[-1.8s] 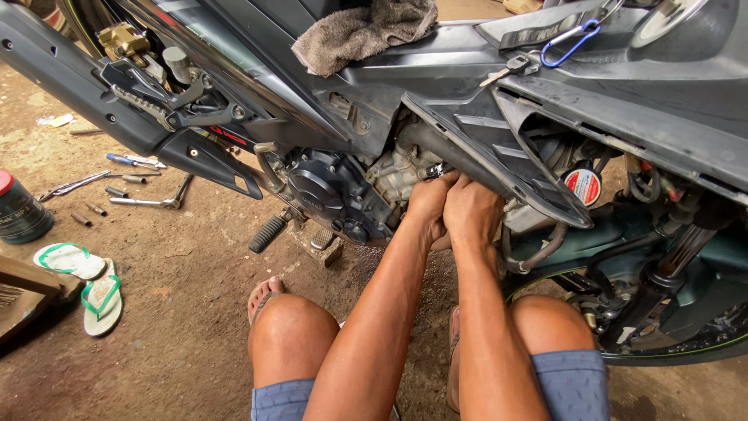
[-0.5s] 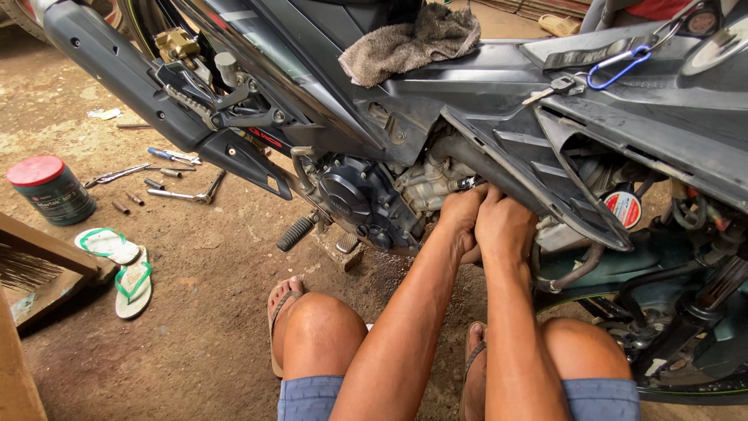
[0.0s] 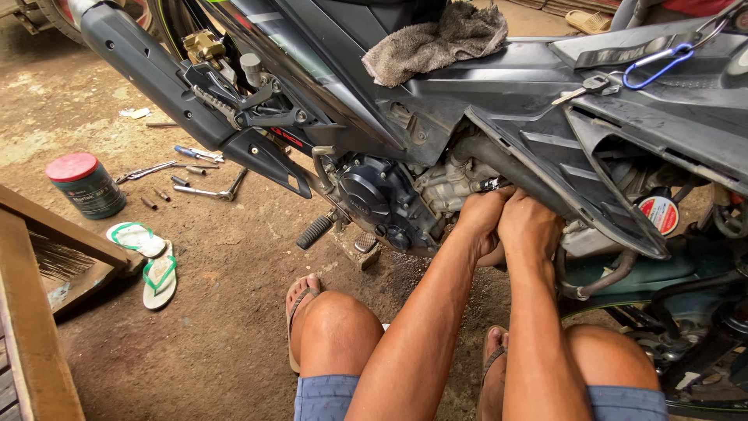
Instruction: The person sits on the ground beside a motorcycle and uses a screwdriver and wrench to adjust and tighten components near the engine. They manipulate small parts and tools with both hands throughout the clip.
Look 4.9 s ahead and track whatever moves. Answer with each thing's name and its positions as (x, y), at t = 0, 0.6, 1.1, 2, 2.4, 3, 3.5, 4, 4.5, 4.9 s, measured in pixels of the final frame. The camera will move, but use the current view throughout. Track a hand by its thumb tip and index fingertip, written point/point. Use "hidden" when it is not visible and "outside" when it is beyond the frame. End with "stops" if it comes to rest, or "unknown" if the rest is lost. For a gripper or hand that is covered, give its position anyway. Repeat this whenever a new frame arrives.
left hand: (512, 184)/(519, 199) (516, 185)/(524, 193) (513, 188)/(522, 199) (509, 200)/(520, 201) (507, 186)/(519, 194) (506, 189)/(518, 196) (503, 192)/(514, 195) (508, 187)/(519, 190) stops
right hand: (524, 181)/(529, 192) (522, 186)/(529, 186) (527, 179)/(537, 191) (525, 190)/(515, 202) (523, 178)/(532, 183) (515, 185)/(524, 179) (515, 179)/(520, 191) (511, 184)/(517, 185) (509, 180)/(518, 174) (516, 175)/(522, 181)

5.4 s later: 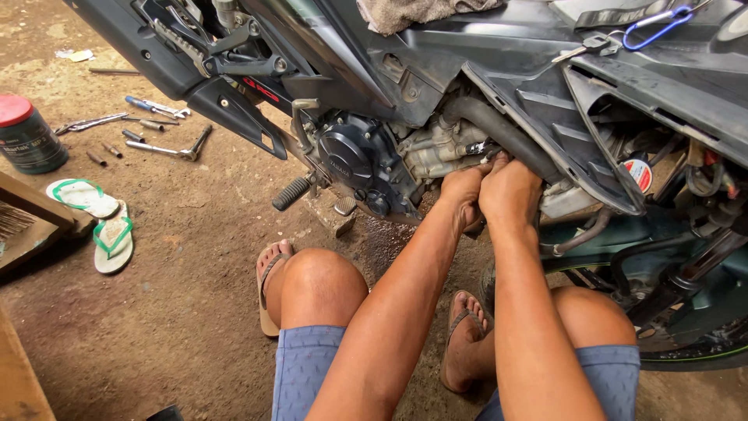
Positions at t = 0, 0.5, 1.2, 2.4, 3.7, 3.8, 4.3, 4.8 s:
screwdriver with gray and orange handle: hidden hidden hidden hidden (379, 342) (379, 342) (381, 340) (389, 326)
left hand: (491, 161)/(496, 168) (490, 159)/(494, 164) (486, 166)/(490, 172) (490, 159)/(493, 170) (396, 263)/(388, 265) (388, 281)/(380, 284) (353, 350)/(365, 339) (358, 321)/(356, 314)
right hand: (499, 153)/(510, 146) (501, 152)/(506, 152) (505, 148)/(510, 158) (505, 147)/(510, 155) (400, 294)/(400, 293) (392, 312)/(393, 313) (388, 353)/(388, 347) (390, 342)/(390, 339)

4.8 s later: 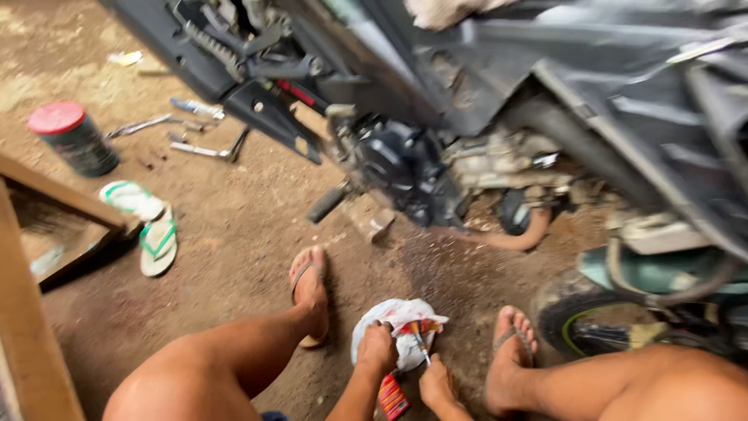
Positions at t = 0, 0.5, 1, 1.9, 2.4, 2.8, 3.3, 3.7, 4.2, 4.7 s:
screwdriver with gray and orange handle: (423, 350) (487, 322) (511, 221) (510, 222) (509, 212) (504, 211) (498, 211) (505, 217) (510, 246) (530, 246)
left hand: (390, 345)/(388, 335) (446, 314)/(449, 307) (470, 230)/(447, 223) (473, 223)/(453, 218) (475, 213)/(453, 212) (471, 210)/(453, 202) (467, 212)/(447, 208) (471, 219)/(453, 217) (483, 256)/(474, 251) (507, 265)/(499, 256)
right hand: (425, 367)/(424, 363) (510, 310)/(510, 320) (606, 203)/(604, 197) (591, 192)/(580, 192) (570, 183)/(565, 193) (585, 183)/(572, 188) (588, 187)/(577, 181) (577, 186)/(580, 175) (586, 189)/(580, 187) (582, 191)/(581, 183)

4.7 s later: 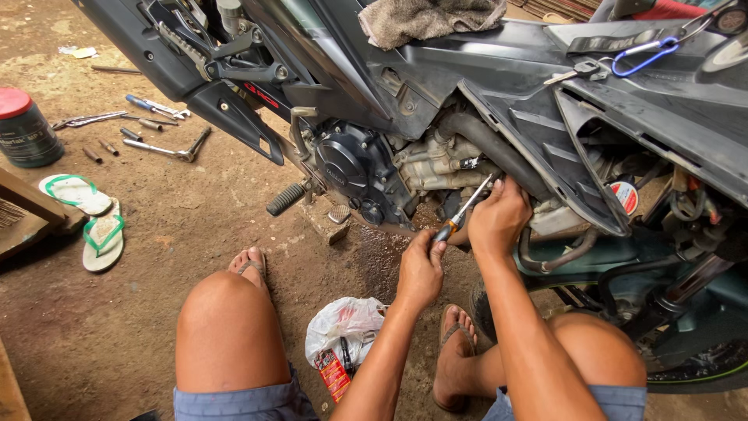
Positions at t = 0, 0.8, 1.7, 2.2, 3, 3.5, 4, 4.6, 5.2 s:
screwdriver with gray and orange handle: (455, 222) (440, 220) (436, 212) (442, 196) (462, 149) (464, 166) (454, 196) (468, 215) (458, 208)
left hand: (440, 241)/(435, 235) (429, 241)/(425, 235) (422, 231)/(416, 223) (427, 211)/(419, 200) (433, 147)/(442, 128) (438, 174)/(438, 156) (433, 209)/(426, 194) (461, 239)/(453, 228) (451, 228)/(438, 217)

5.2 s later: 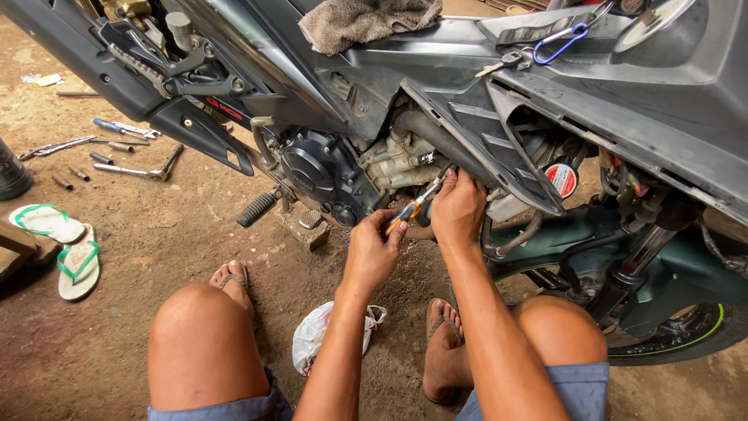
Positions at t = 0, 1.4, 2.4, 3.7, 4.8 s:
screwdriver with gray and orange handle: (415, 207) (420, 213) (416, 207) (424, 222) hidden
left hand: (408, 227)/(397, 217) (417, 236)/(403, 228) (408, 224)/(405, 217) (431, 234)/(422, 224) (459, 235)/(447, 218)

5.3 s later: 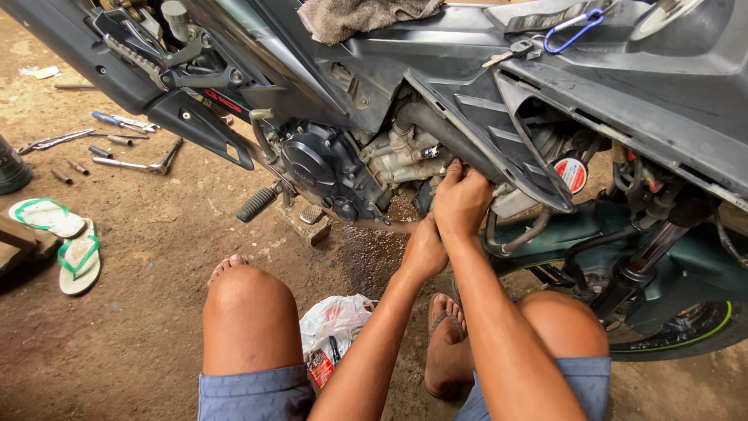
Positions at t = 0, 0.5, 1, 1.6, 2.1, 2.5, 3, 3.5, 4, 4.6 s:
screwdriver with gray and orange handle: hidden hidden (434, 232) (434, 226) (435, 229) (436, 223) (437, 220) (437, 218) (438, 216) (440, 212)
left hand: (460, 231)/(448, 214) (458, 230)/(444, 216) (450, 230)/(442, 216) (451, 226)/(438, 208) (448, 233)/(439, 220) (443, 233)/(432, 220) (440, 236)/(431, 224) (439, 237)/(432, 224) (445, 227)/(433, 221) (444, 232)/(431, 225)
right hand: (453, 161)/(454, 168) (454, 157)/(460, 154) (453, 161)/(461, 154) (452, 158)/(458, 156) (457, 161)/(459, 155) (459, 165)/(461, 157) (464, 162)/(468, 159) stops

